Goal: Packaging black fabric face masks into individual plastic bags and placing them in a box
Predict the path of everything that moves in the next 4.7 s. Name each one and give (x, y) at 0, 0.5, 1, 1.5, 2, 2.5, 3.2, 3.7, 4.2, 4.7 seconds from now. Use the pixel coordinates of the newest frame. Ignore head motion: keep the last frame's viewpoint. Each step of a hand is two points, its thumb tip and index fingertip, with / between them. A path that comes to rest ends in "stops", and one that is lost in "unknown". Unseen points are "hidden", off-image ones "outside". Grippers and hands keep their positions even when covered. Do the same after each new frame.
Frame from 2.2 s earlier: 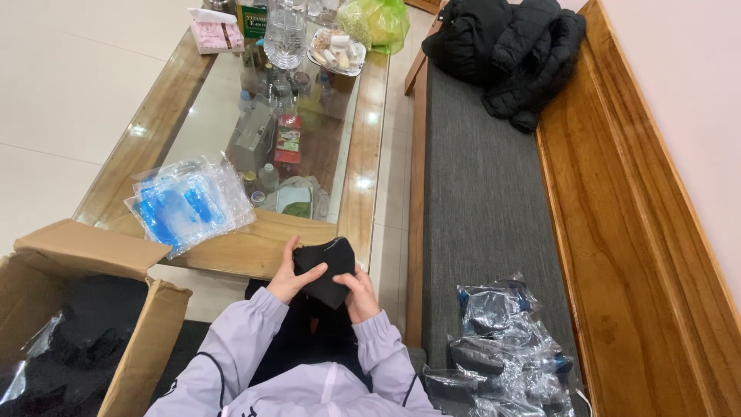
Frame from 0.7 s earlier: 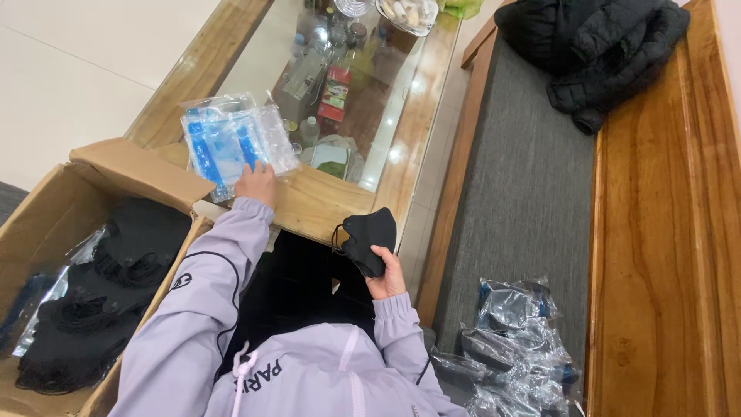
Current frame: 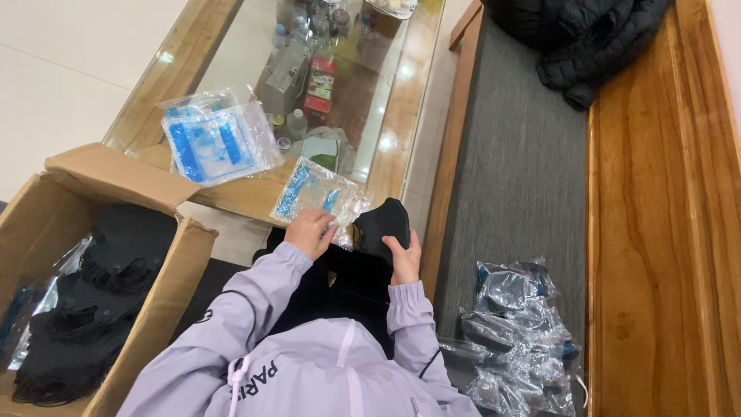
stack of black face masks: (382, 227) (369, 226) (367, 221) (373, 219) (370, 223) (356, 219) (343, 243) (344, 223) (363, 222) (363, 220)
clear plastic bag with blue print: (320, 198) (318, 196) (326, 196) (347, 199) (355, 205) (344, 206) (342, 243) (346, 218) (363, 220) (364, 217)
left hand: (337, 228)/(336, 218) (337, 215)/(333, 214) (347, 224)/(344, 220) (369, 245)/(364, 233) (343, 219)/(304, 196) (351, 230)/(341, 208) (332, 242)/(334, 215) (333, 223)/(327, 203) (345, 230)/(347, 203) (347, 228)/(348, 202)
right hand: (384, 238)/(398, 229) (368, 233)/(382, 221) (357, 228)/(367, 213) (361, 225)/(371, 210) (374, 219)/(380, 209) (368, 229)/(379, 211) (355, 236)/(361, 215) (340, 238)/(370, 208) (360, 237)/(372, 206) (355, 233)/(373, 201)

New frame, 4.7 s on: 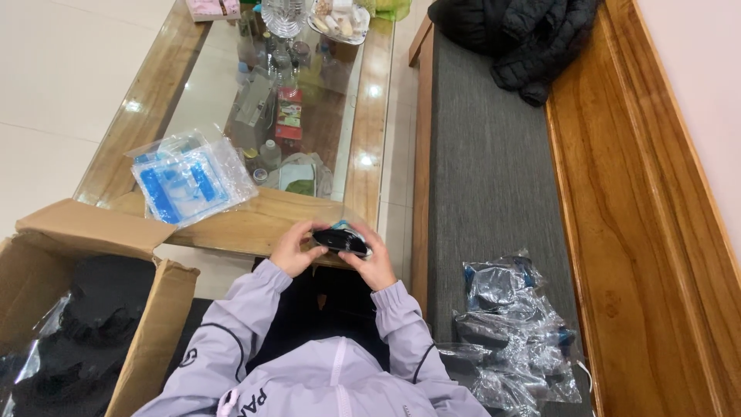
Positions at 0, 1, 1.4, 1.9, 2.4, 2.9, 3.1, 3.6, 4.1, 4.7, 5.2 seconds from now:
stack of black face masks: (339, 240) (477, 351) (521, 330) (523, 316) (505, 300) (511, 306) stops
clear plastic bag with blue print: (340, 237) (480, 349) (523, 328) (524, 314) (504, 299) (511, 305) stops
stack of black face masks: (112, 290) (112, 290) (112, 290) (112, 290) (112, 290) (112, 290) (112, 290) (112, 290) (99, 278) (97, 274) outside
left hand: (329, 250)/(327, 224) (292, 277)/(273, 261) (289, 280)/(272, 263) (289, 281)/(274, 265) (260, 292)/(248, 260) outside (37, 378)/(13, 356) (107, 280)/(62, 274) (112, 282)/(71, 281) (122, 278)/(81, 275) (16, 244)/outside
right hand: (337, 254)/(350, 221) (469, 348)/(482, 357) (531, 331)/(544, 354) (540, 324)/(544, 340) (508, 303)/(528, 294) (326, 299)/(320, 293) (327, 292)/(321, 287) stops

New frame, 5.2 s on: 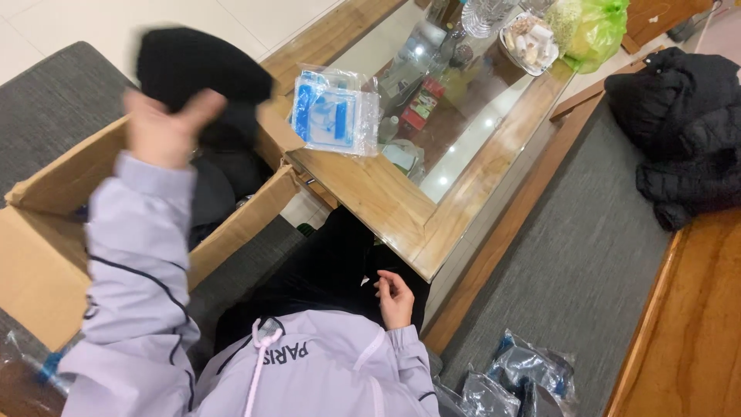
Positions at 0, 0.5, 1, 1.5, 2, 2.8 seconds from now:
stack of black face masks: (203, 72) (413, 227) (418, 226) (432, 223) (399, 227) (401, 225)
left hand: (216, 98)/(163, 99) (399, 232)/(411, 217) (404, 230)/(424, 215) (397, 240)/(396, 228) (397, 244)/(387, 226) (394, 244)/(393, 230)
right hand: (383, 278)/(378, 271) (408, 240)/(435, 212) (409, 240)/(424, 219) (431, 238)/(444, 237) (404, 245)/(431, 233) (412, 246)/(414, 238)

